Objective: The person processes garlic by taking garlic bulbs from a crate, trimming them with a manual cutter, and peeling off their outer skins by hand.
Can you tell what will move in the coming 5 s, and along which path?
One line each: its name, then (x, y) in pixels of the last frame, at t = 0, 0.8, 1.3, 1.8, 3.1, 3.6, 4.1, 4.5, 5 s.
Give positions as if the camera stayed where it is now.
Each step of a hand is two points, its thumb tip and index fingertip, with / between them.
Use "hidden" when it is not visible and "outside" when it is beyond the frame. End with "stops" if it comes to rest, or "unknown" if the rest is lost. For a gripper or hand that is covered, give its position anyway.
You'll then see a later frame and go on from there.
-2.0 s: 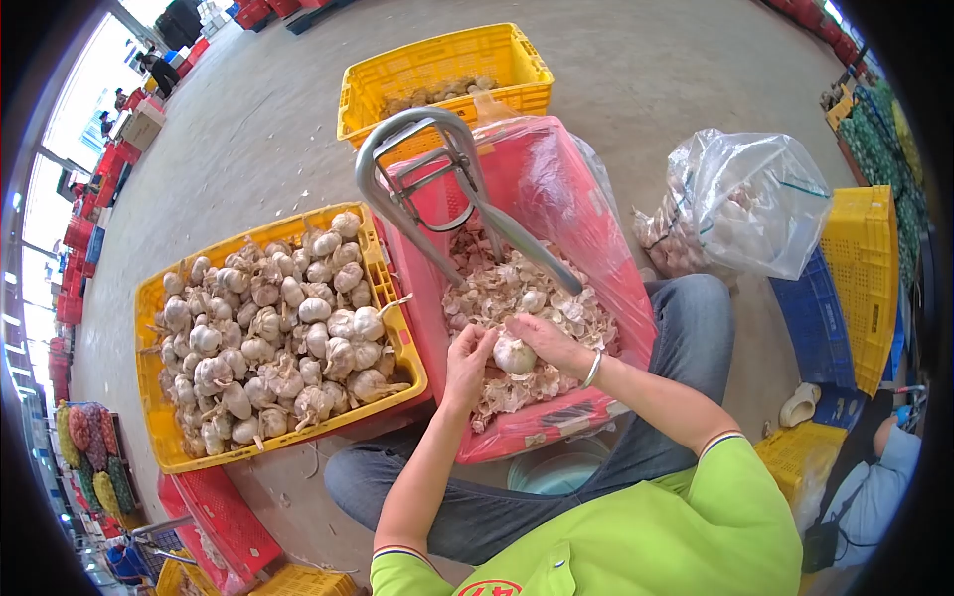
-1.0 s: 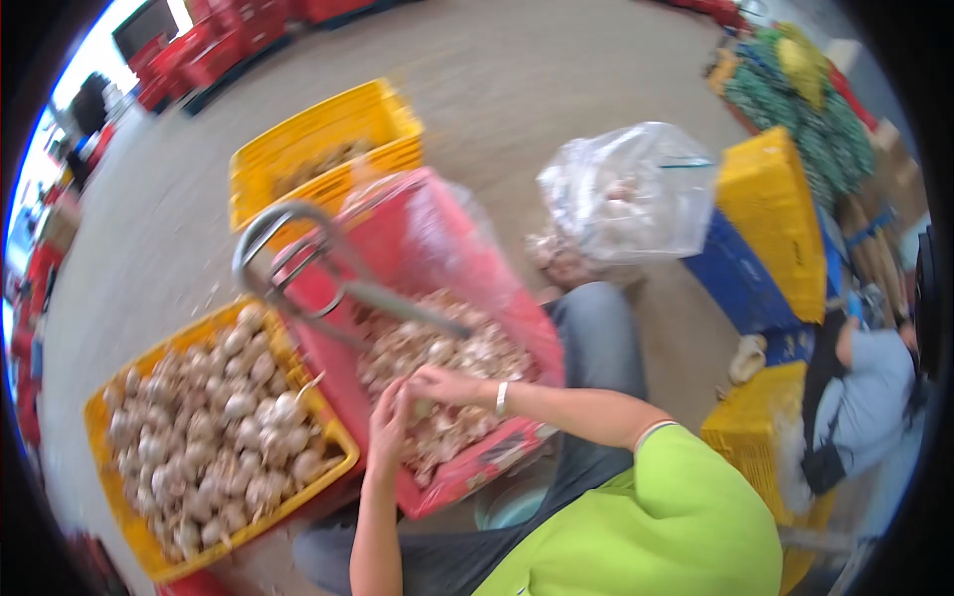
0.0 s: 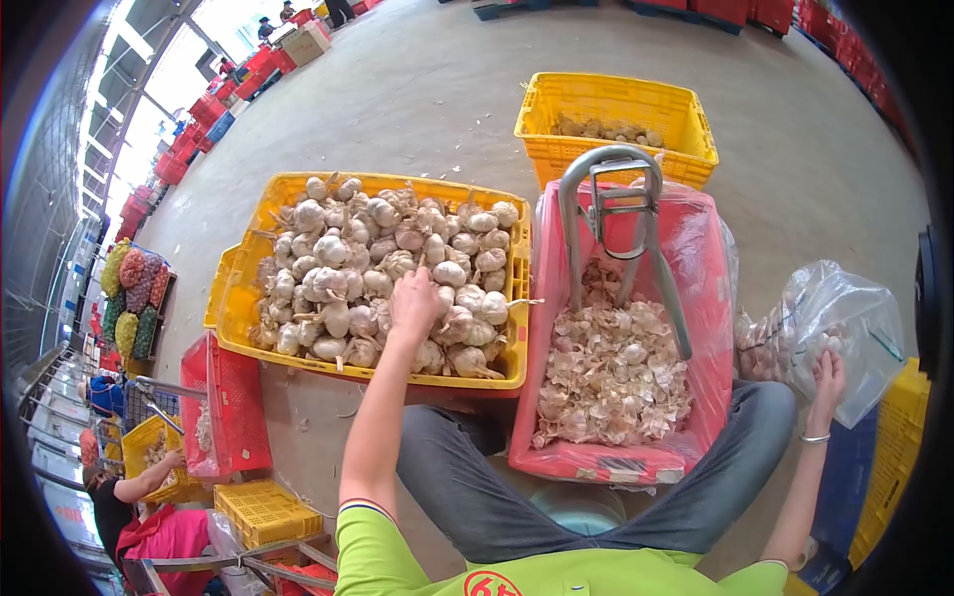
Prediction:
white garlic bulb: (422, 280) (537, 291) (621, 290) (612, 281) (615, 282) (614, 277) stops
grey metal cutter lever: (669, 298) (671, 294) (682, 287) stops
left hand: (447, 292)/(438, 281) (533, 304)/(529, 270) (634, 309)/(615, 272) (622, 295)/(603, 262) (584, 264)/(620, 270) (619, 285)/(621, 261) (628, 285)/(626, 267) (617, 275)/(628, 269) (616, 281)/(626, 272)
right hand: (827, 353)/(824, 346) (674, 358)/(684, 327) (688, 351)/(697, 350) (688, 349)/(694, 347) (682, 349)/(690, 348) (689, 350)/(695, 354) (688, 349)/(696, 353) (695, 351)/(701, 352) (695, 353)/(705, 347)

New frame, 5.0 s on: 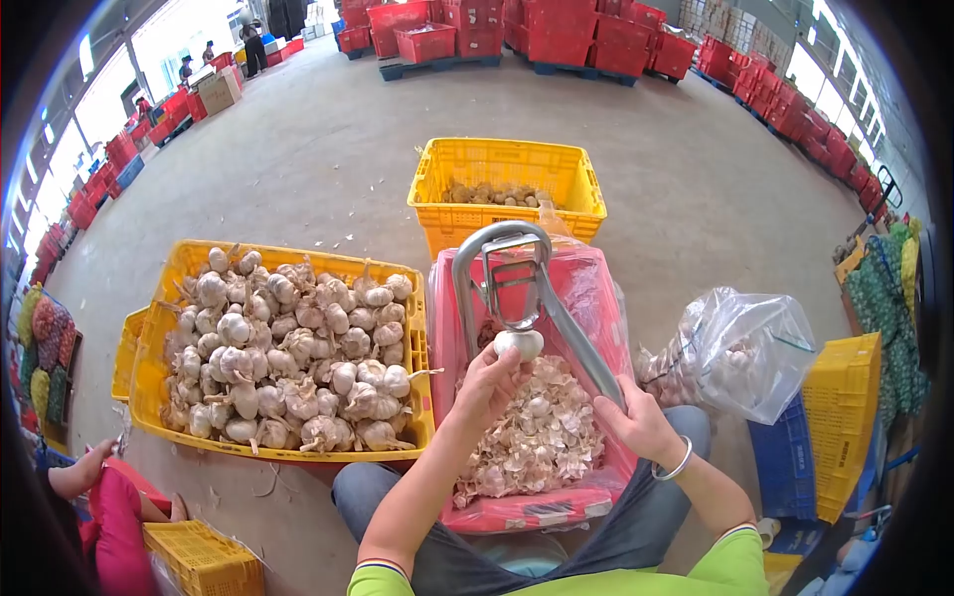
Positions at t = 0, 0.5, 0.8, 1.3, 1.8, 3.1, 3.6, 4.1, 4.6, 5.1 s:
white garlic bulb: (519, 344) (514, 339) (520, 352) (537, 394) (533, 412) (528, 418) (531, 413) (518, 410) (528, 420) (511, 412)
left hand: (514, 349)/(523, 339) (503, 337)/(515, 330) (517, 360)/(522, 334) (527, 395)/(526, 383) (538, 425)/(530, 397) (522, 419)/(523, 394) (529, 424)/(521, 401) (519, 414)/(514, 391) (533, 430)/(526, 401) (494, 398)/(517, 401)
right hand: (598, 402)/(607, 395) (577, 395)/(583, 390) (571, 384)/(579, 376) (539, 409)/(539, 377) (544, 397)/(532, 405) (544, 397)/(542, 401) (532, 407)/(524, 414) (536, 411)/(539, 413) (538, 400)/(534, 411) (537, 401)/(529, 397)

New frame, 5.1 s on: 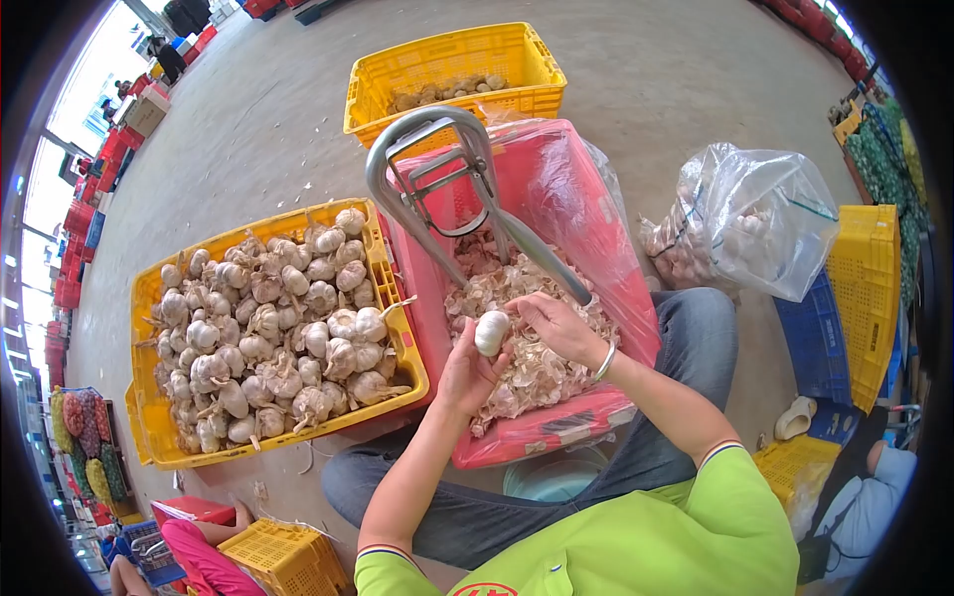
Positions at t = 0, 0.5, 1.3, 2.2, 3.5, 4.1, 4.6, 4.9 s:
white garlic bulb: (492, 332) (507, 341) (771, 236) hidden hidden hidden hidden hidden
greenish-white garlic bulb: hidden hidden hidden hidden (231, 271) (413, 279) (473, 293) (491, 289)
left hand: (467, 321)/(496, 317) (490, 334)/(514, 341) (508, 338)/(529, 354) (276, 332)/(257, 316) (240, 277)/(226, 254) (381, 284)/(406, 268) (447, 294)/(478, 277) (460, 289)/(492, 267)
right hand: (517, 315)/(509, 310) (505, 327)/(493, 333) (782, 233)/(774, 226) (739, 242)/(734, 234) (607, 287)/(601, 283) (560, 301)/(566, 271) (583, 316)/(597, 299) (582, 316)/(593, 297)

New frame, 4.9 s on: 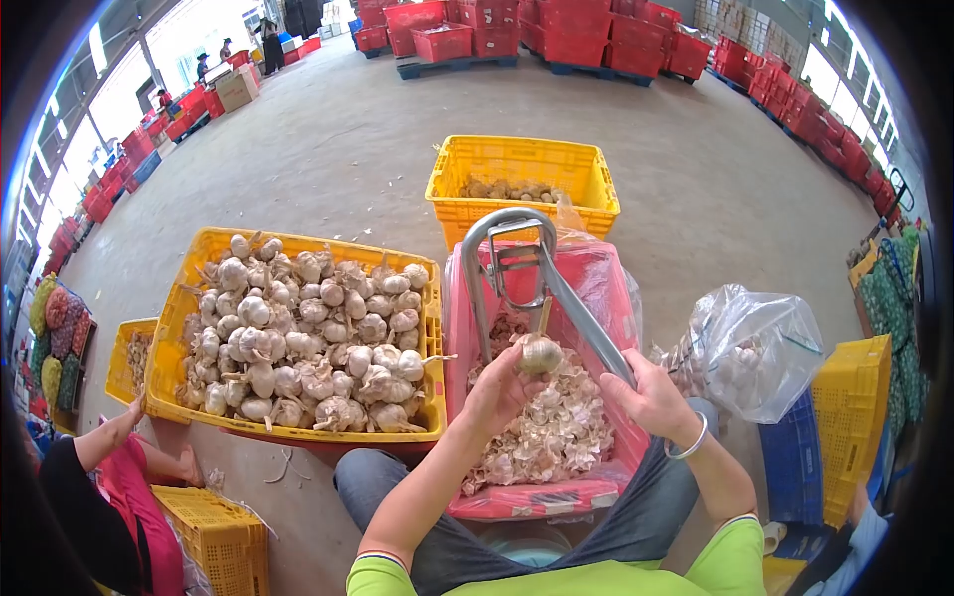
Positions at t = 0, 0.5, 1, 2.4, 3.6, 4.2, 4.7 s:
greenish-white garlic bulb: (538, 355) (527, 343) (525, 329) (523, 333) (525, 327) stops
left hand: (518, 348)/(542, 339) (503, 335)/(525, 324) (504, 328)/(518, 318) (496, 327)/(525, 322) (528, 335)/(510, 315) (537, 327)/(513, 315) (540, 327)/(516, 314)
right hand: (605, 381)/(613, 373) (606, 380)/(614, 370) (585, 379)/(597, 371) (598, 385)/(606, 379) stops

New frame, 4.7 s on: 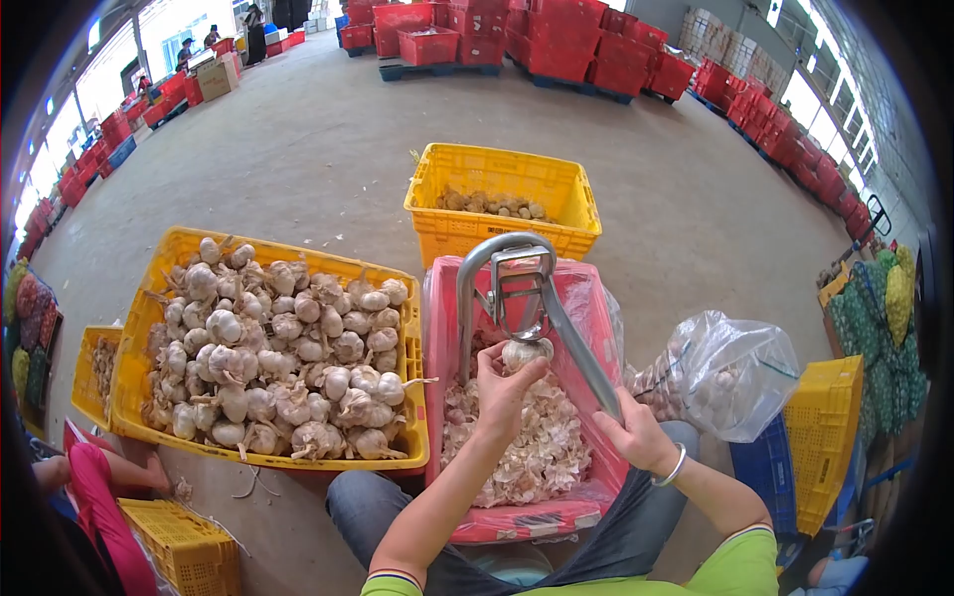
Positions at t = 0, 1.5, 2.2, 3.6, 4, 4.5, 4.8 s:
greenish-white garlic bulb: (526, 355) (521, 361) (520, 355) (534, 423) (530, 425) (518, 426) (523, 429)
grey metal cutter lever: (580, 352) (586, 353) (580, 347) (568, 369) stops
left hand: (539, 359)/(511, 343) (542, 375)/(505, 341) (534, 360)/(506, 343) (517, 420)/(516, 430) (531, 434)/(524, 409) (502, 414)/(519, 416) (516, 419)/(523, 418)
right hand: (600, 416)/(609, 407) (613, 412)/(615, 417) (608, 407)/(610, 410) (545, 414)/(533, 418) (539, 413)/(529, 419) (535, 418)/(526, 415) (532, 421)/(520, 418)

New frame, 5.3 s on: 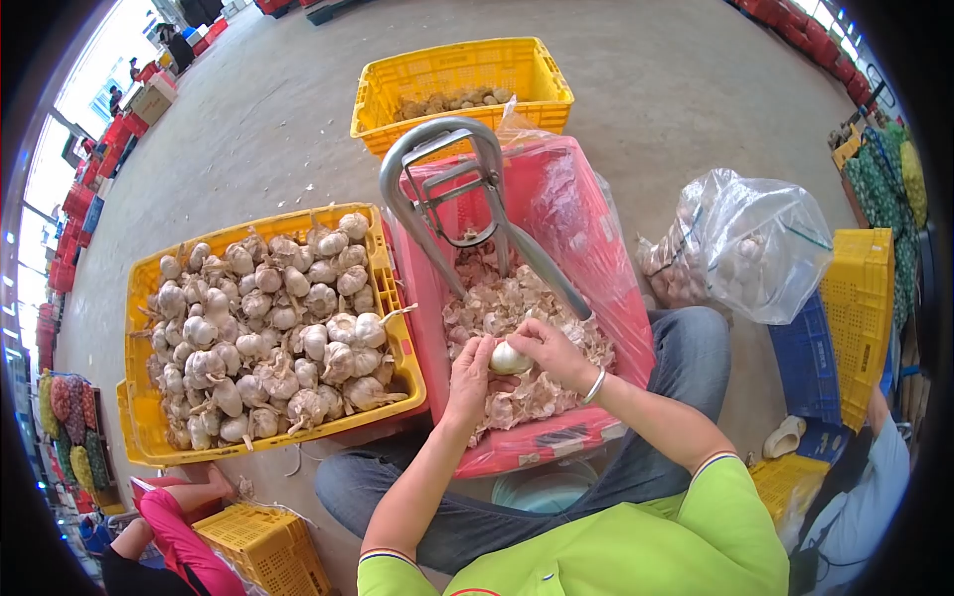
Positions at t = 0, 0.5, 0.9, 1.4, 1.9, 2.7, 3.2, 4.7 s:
greenish-white garlic bulb: (510, 358) (513, 353) (516, 359) (509, 351) (521, 350) (518, 348) (502, 339) (516, 348)
left hand: (488, 337)/(502, 340) (503, 344)/(505, 337) (509, 346)/(507, 324) (484, 337)/(491, 327) (506, 347)/(514, 334) (503, 347)/(510, 339) (483, 338)/(505, 335) (526, 365)/(518, 343)

